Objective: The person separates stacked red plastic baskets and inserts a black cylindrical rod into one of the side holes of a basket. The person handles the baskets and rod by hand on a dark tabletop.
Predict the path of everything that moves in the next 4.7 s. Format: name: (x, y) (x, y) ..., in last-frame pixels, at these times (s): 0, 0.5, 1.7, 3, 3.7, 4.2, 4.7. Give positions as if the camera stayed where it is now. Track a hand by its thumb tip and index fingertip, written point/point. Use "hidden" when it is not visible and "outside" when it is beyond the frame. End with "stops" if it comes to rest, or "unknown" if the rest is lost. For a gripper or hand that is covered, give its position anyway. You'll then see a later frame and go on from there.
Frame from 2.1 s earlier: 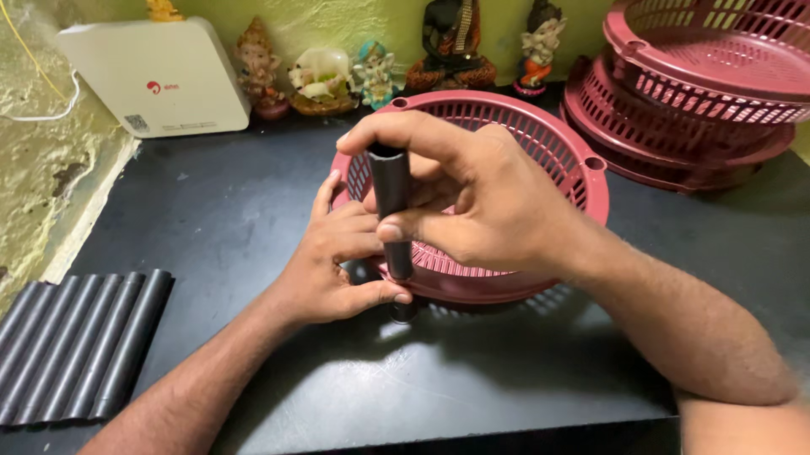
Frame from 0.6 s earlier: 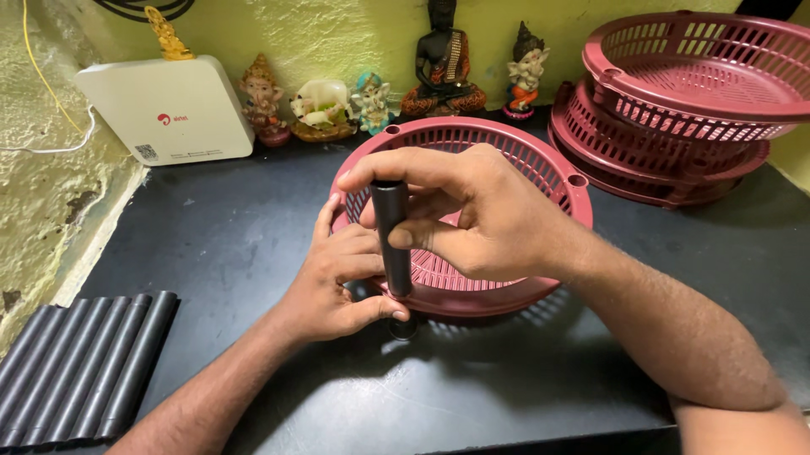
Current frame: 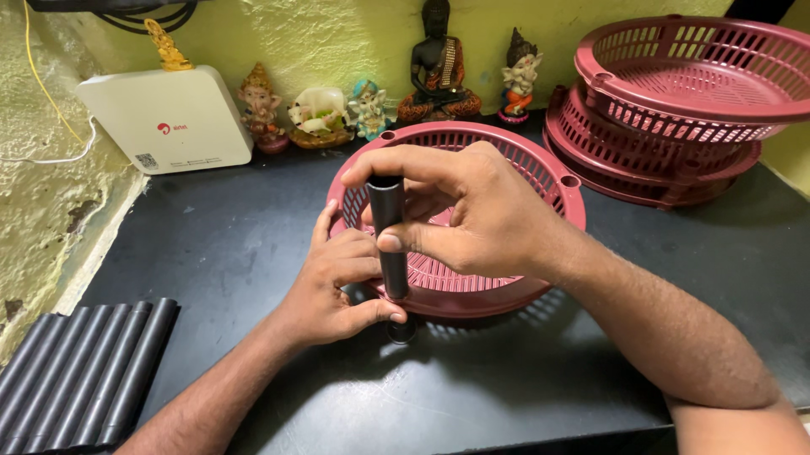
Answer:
right hand: (388, 235)/(347, 178) (383, 239)/(341, 182) (401, 239)/(344, 189) (381, 233)/(343, 132) (393, 234)/(343, 186) (378, 245)/(339, 195) (376, 241)/(340, 170)

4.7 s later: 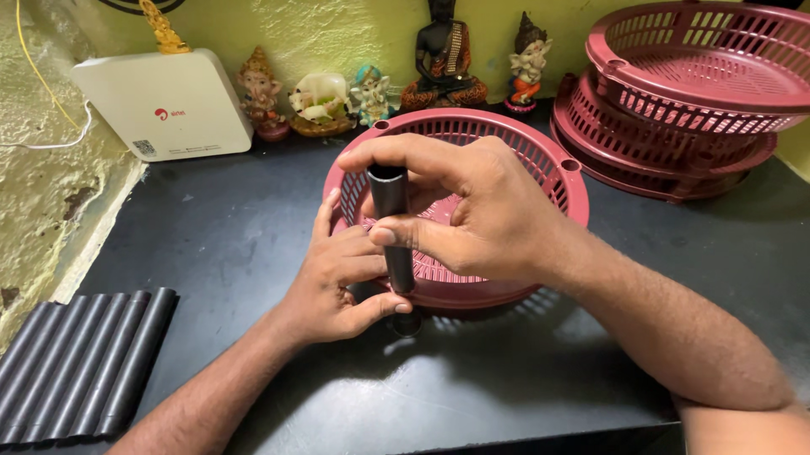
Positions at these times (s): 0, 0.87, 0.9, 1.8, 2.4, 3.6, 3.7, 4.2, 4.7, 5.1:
left hand: (406, 310)/(400, 282) (405, 304)/(399, 274) (406, 304)/(399, 274) (406, 305)/(406, 265) (405, 305)/(409, 269) (405, 306)/(403, 274) stops
right hand: (382, 232)/(346, 157) (392, 236)/(346, 109) (388, 236)/(348, 108) (407, 239)/(341, 149) (395, 239)/(330, 154) (405, 234)/(341, 160) (403, 233)/(337, 156) (405, 233)/(343, 172) (404, 230)/(337, 170) (401, 234)/(351, 176)

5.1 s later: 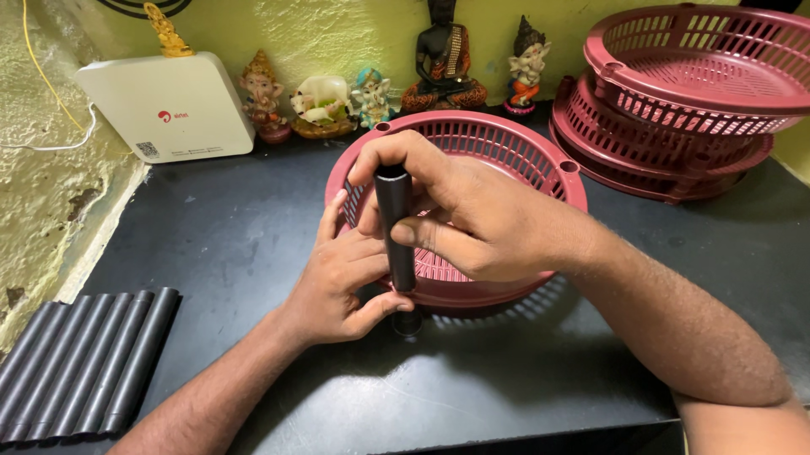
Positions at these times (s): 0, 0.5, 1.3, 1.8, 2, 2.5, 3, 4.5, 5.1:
right hand: (404, 232)/(354, 174) (408, 230)/(352, 103) (407, 234)/(347, 130) (406, 229)/(348, 169) (415, 227)/(345, 167) (406, 230)/(353, 173) (413, 230)/(347, 157) (407, 231)/(342, 143) (404, 233)/(341, 133)

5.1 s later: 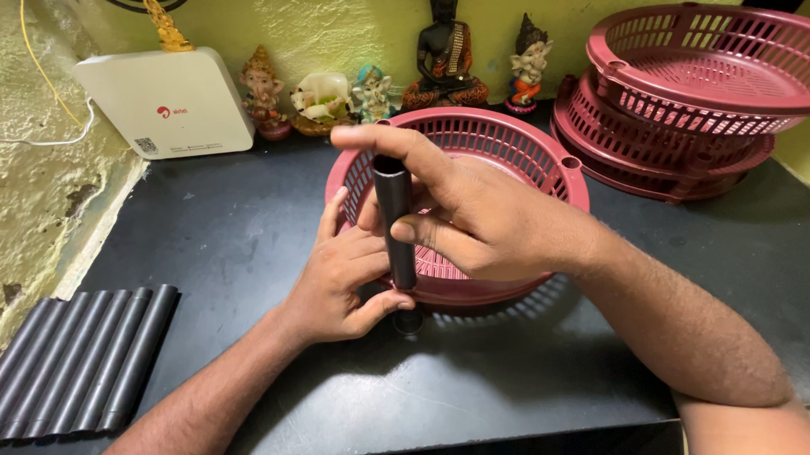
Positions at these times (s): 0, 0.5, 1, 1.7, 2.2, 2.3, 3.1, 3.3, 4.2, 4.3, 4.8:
right hand: (407, 230)/(344, 129) (411, 229)/(345, 134) (408, 227)/(344, 128) (402, 231)/(344, 130) (410, 225)/(357, 94) (410, 225)/(370, 93) (403, 228)/(349, 164) (405, 228)/(350, 158) (410, 230)/(343, 139) (412, 229)/(346, 143) (406, 235)/(347, 153)

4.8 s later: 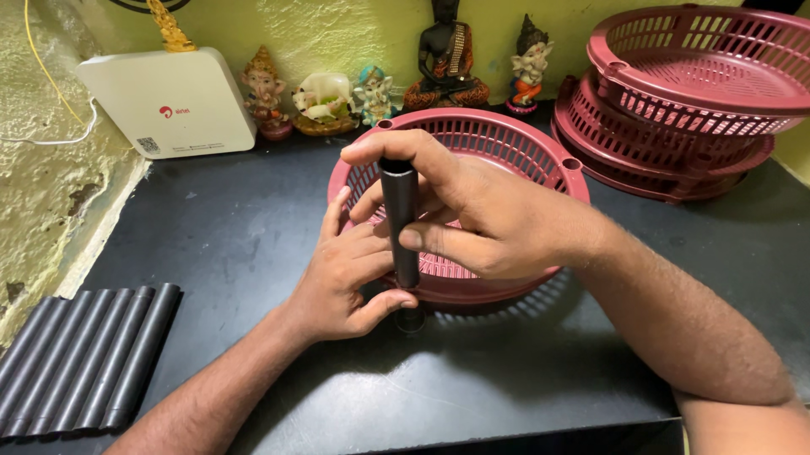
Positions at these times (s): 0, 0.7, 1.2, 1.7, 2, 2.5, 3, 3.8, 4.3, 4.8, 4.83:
black cylindrical rod: (402, 224) (403, 223) (400, 222) (397, 218) (399, 218) (407, 219) (408, 225) (415, 228) (407, 224) (416, 222) (419, 224)
red plastic basket: (459, 210) (458, 208) (459, 209) (462, 207) (462, 207) (458, 208) (459, 209) (450, 210) (446, 202) (444, 208) (443, 209)
left hand: (413, 304)/(409, 266) (412, 302)/(410, 267) (412, 302)/(409, 271) (409, 302)/(399, 273) (412, 302)/(403, 279) (414, 301)/(407, 275) (414, 305)/(415, 277) (422, 306)/(418, 281) (424, 304)/(416, 278) (427, 312)/(409, 264) (427, 311)/(409, 265)
right hand: (408, 234)/(351, 152) (418, 233)/(350, 160) (404, 236)/(345, 147) (399, 233)/(354, 142) (391, 234)/(357, 126) (401, 212)/(355, 116) (406, 224)/(351, 147) (436, 232)/(364, 149) (398, 225)/(364, 158) (437, 240)/(381, 151) (436, 234)/(381, 153)

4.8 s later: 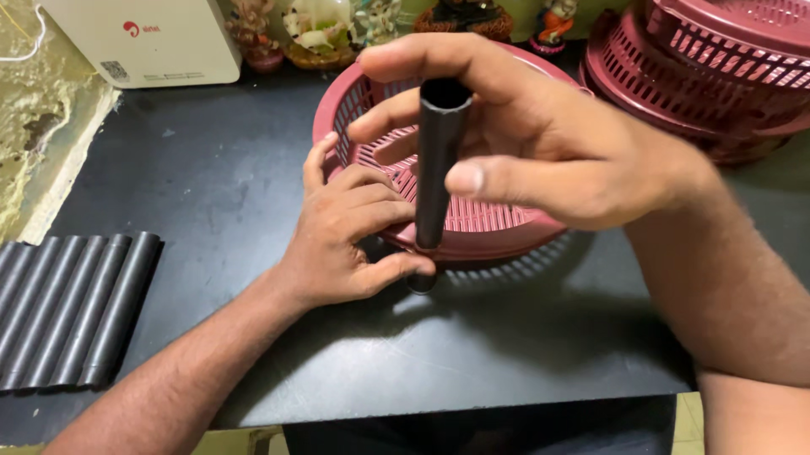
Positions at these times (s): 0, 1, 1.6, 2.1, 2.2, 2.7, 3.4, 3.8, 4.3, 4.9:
black cylindrical rod: (437, 167) (437, 174) (442, 166) (446, 182) (442, 183) (435, 181) (442, 189) (446, 189) (446, 185) (442, 192)
left hand: (432, 270)/(415, 217) (430, 266)/(421, 219) (431, 270)/(418, 222) (431, 274)/(422, 225) (430, 274)/(420, 226) (434, 279)/(422, 230) stops
right hand: (459, 181)/(392, 70) (441, 180)/(370, 70) (424, 167)/(422, 96) (455, 150)/(372, 80) (468, 159)/(381, 100) (442, 154)/(405, 87) (470, 170)/(389, 129) (440, 184)/(403, 97) (466, 179)/(388, 74) (442, 188)/(392, 120)

